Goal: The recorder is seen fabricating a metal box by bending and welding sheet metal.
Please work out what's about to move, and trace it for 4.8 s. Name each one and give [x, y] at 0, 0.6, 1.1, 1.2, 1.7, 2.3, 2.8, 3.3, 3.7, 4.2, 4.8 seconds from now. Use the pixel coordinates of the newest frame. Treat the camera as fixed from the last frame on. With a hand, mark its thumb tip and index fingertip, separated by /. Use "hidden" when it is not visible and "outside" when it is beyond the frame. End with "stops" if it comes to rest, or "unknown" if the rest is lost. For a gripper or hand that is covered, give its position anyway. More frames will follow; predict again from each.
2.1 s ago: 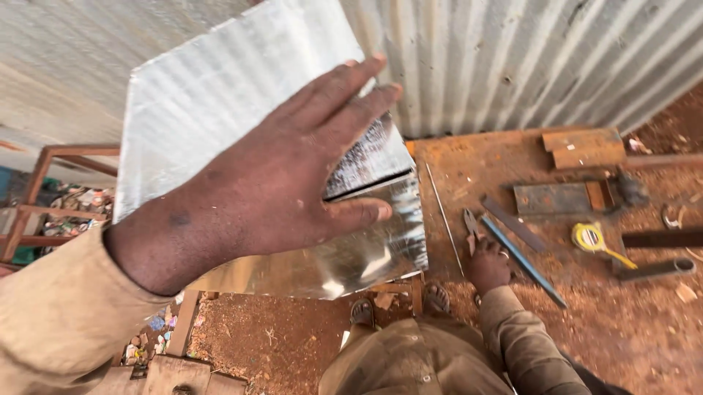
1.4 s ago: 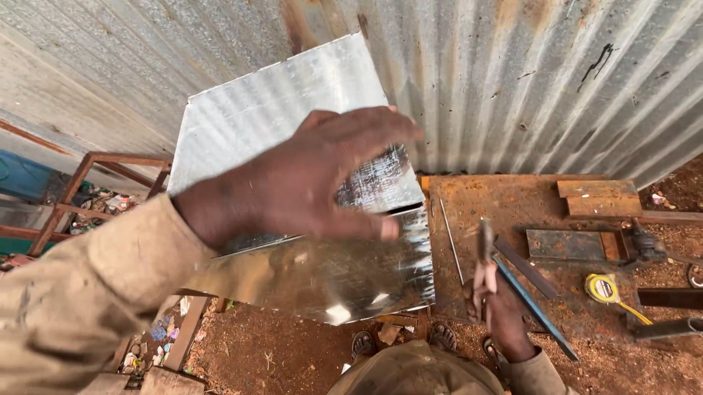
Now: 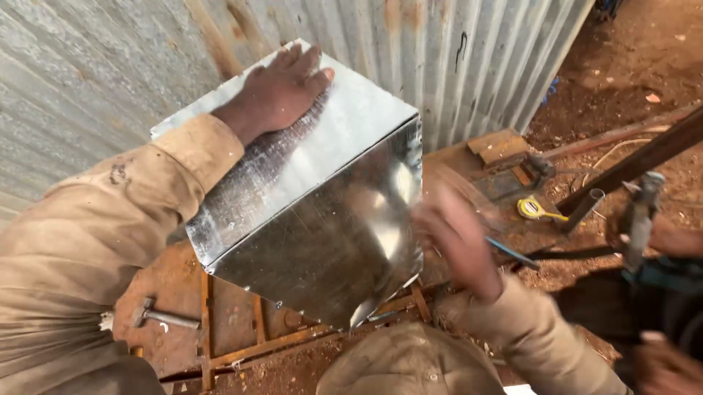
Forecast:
shiny sheet metal box: [311, 189] [307, 183] [314, 179] [319, 182] [320, 175] [333, 166] [336, 156] [340, 172] [345, 171] [331, 190] [328, 170]
pink-handled pliers: [453, 214] [421, 172] [453, 182] [460, 193] [469, 179] [497, 83] [490, 92] [541, 155] [432, 180] [457, 206] [451, 214]
left hand: [328, 85]/[313, 55] [325, 86]/[314, 54] [329, 81]/[317, 60] [322, 73]/[302, 47] [300, 42]/[285, 51] [306, 31]/[289, 53] [310, 32]/[292, 57] [315, 41]/[288, 60] [321, 44]/[295, 63] [313, 61]/[283, 70] [376, 212]/[324, 133]
right hand: [421, 222]/[422, 229] [428, 224]/[423, 223] [418, 194]/[432, 185] [419, 200]/[427, 189] [411, 190]/[426, 176] [411, 141]/[428, 114] [414, 128]/[433, 113] [499, 174]/[495, 169] [424, 217]/[425, 229] [441, 238]/[436, 239] [457, 233]/[444, 214]

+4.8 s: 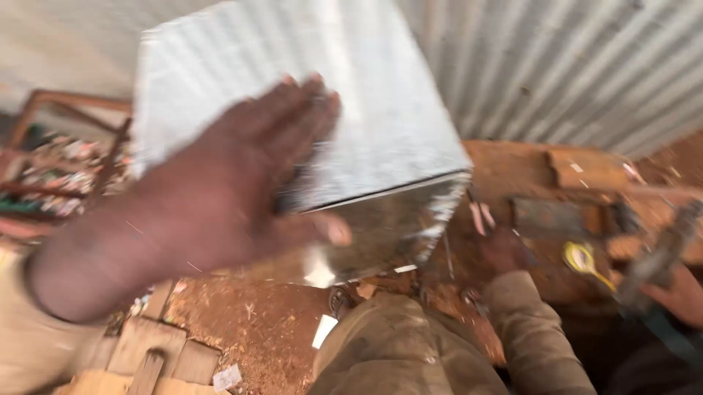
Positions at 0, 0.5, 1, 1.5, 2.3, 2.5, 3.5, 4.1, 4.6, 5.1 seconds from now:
shiny sheet metal box: [313, 143] [321, 136] [316, 145] [318, 164] [427, 143] [351, 182] [337, 182] [321, 174] [299, 189] [246, 219]
pink-handled pliers: [480, 214] [448, 272] stops
thin welding rod: [449, 258] [449, 258] [449, 258] [449, 258] [449, 258] [449, 258] [460, 264] [463, 269] [607, 379] [628, 382]
left hand: [343, 225]/[327, 90] [361, 212]/[329, 108] [368, 219]/[328, 114] [362, 251]/[336, 137] [258, 284]/[210, 224] [246, 224]/[233, 139] [280, 169]/[294, 109] [269, 253]/[282, 152] [278, 247]/[283, 187] [254, 257]/[254, 210]
right hand: [477, 234]/[474, 209] [468, 229]/[521, 169] [391, 212]/[395, 164] [395, 234]/[395, 185] [514, 189]/[508, 186] [408, 237]/[407, 208] [473, 280]/[474, 274] [472, 298]/[469, 298] [489, 332]/[485, 337] outside

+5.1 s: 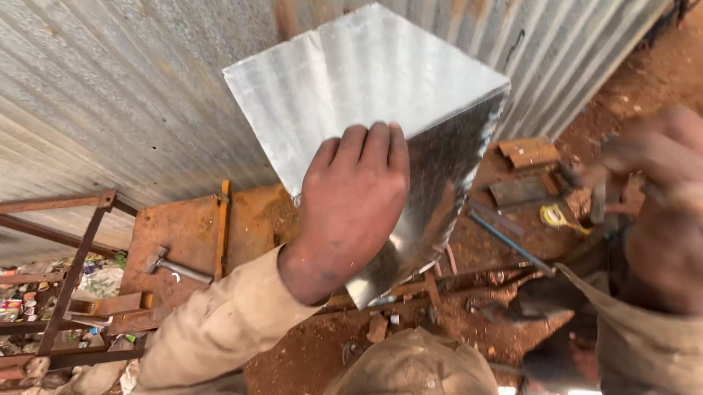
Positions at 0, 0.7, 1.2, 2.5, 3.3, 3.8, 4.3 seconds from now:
shiny sheet metal box: [379, 143] [411, 165] [417, 159] [414, 167] [405, 161] [397, 161] [389, 158]
thin welding rod: [616, 198] [673, 104] [670, 69] [487, 66] [582, 57] [536, 51] [501, 47]
left hand: [383, 173]/[388, 131] [405, 153]/[406, 131] [403, 153]/[416, 134] [413, 145]/[413, 138] [409, 122]/[403, 111] [420, 113]/[403, 92] [414, 113]/[403, 102]
right hand: [680, 192]/[612, 186] [579, 66]/[524, 104] [592, 50]/[539, 94] outside/[461, 39] [526, 10]/[519, 49] unknown

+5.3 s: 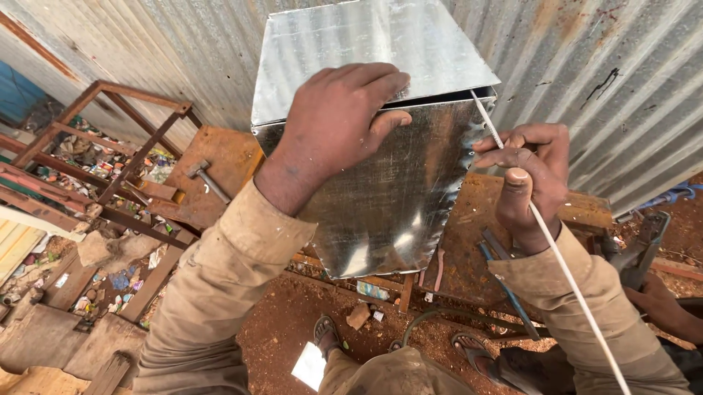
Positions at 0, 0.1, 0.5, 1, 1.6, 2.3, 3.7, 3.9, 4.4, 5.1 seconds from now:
shiny sheet metal box: [373, 132] [373, 129] [379, 125] [377, 131] [376, 133] [382, 132] [405, 143] [403, 143] [414, 148] [444, 148]
thin welding rod: [546, 233] [547, 225] [528, 209] [568, 175] [530, 223] [511, 268] [502, 216] [499, 233] stops
blue chisel: [489, 258] [489, 258] [489, 258] [489, 258] [489, 258] [489, 258] [489, 258] [489, 258] [489, 258] [498, 286]
left hand: [408, 122]/[401, 81] [407, 121]/[399, 79] [411, 119]/[395, 72] [407, 117]/[394, 94] [396, 113]/[398, 88] [348, 131]/[341, 85] [354, 150]/[365, 127] [357, 143]/[373, 120] [326, 120]/[344, 114] [343, 82]/[356, 46]
right hand: [520, 170]/[491, 160] [518, 168]/[487, 161] [514, 179]/[484, 167] [577, 150]/[538, 155] [514, 180]/[493, 176] [521, 234]/[505, 234] [493, 280]/[501, 274] [494, 285]/[499, 282] [519, 276]/[533, 272] [486, 284]/[494, 272]

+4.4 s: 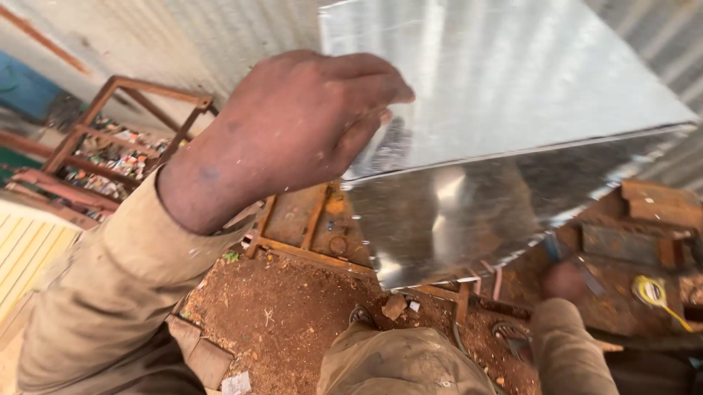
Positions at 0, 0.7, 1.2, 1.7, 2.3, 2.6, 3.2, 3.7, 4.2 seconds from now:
shiny sheet metal box: [483, 137] [513, 134] [480, 97] [429, 107] [476, 118] [486, 136] [484, 134] [469, 143] [467, 136]
blue chisel: [566, 258] [559, 285] [532, 248] [572, 238] [564, 325] [596, 324] [560, 272] [568, 287] [568, 287]
left hand: [375, 109]/[394, 100] [387, 63]/[403, 18] [369, 85]/[384, 53] [369, 191]/[380, 142] [397, 180]/[405, 142] [465, 183]/[467, 132] [451, 148]/[455, 128] [442, 159]/[438, 140] [427, 167]/[421, 149]
right hand: [555, 264]/[570, 259] [519, 274]/[528, 261] [544, 266]/[553, 259] [594, 276]/[597, 268] [529, 300]/[525, 299] [528, 292]/[524, 285] [520, 279]/[529, 274] [539, 257]/[546, 260] [701, 346]/outside

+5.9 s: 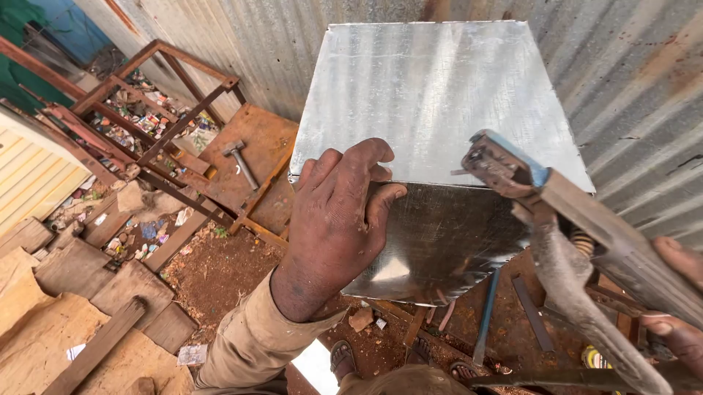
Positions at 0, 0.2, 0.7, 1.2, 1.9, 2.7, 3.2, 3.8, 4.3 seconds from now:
shiny sheet metal box: [434, 165] [436, 163] [435, 161] [436, 159] [433, 157] [442, 153] [446, 157] [444, 155] [452, 143]
welding electrode holder: [577, 236] [566, 235] [567, 236] [567, 235] [567, 231] [598, 240] [631, 230] [642, 227] [679, 218]
left hand: [396, 189]/[386, 148] [399, 190]/[389, 150] [401, 188]/[388, 150] [401, 189]/[390, 149] [401, 187]/[385, 149] [388, 196]/[395, 172] [405, 190]/[400, 146] [409, 181]/[397, 141] [482, 195]/[470, 159]
right hand: [645, 314]/[665, 251] [636, 312]/[651, 249] [636, 318]/[649, 251] [633, 311]/[642, 246] [641, 315]/[652, 247] [648, 306]/[641, 246] unknown

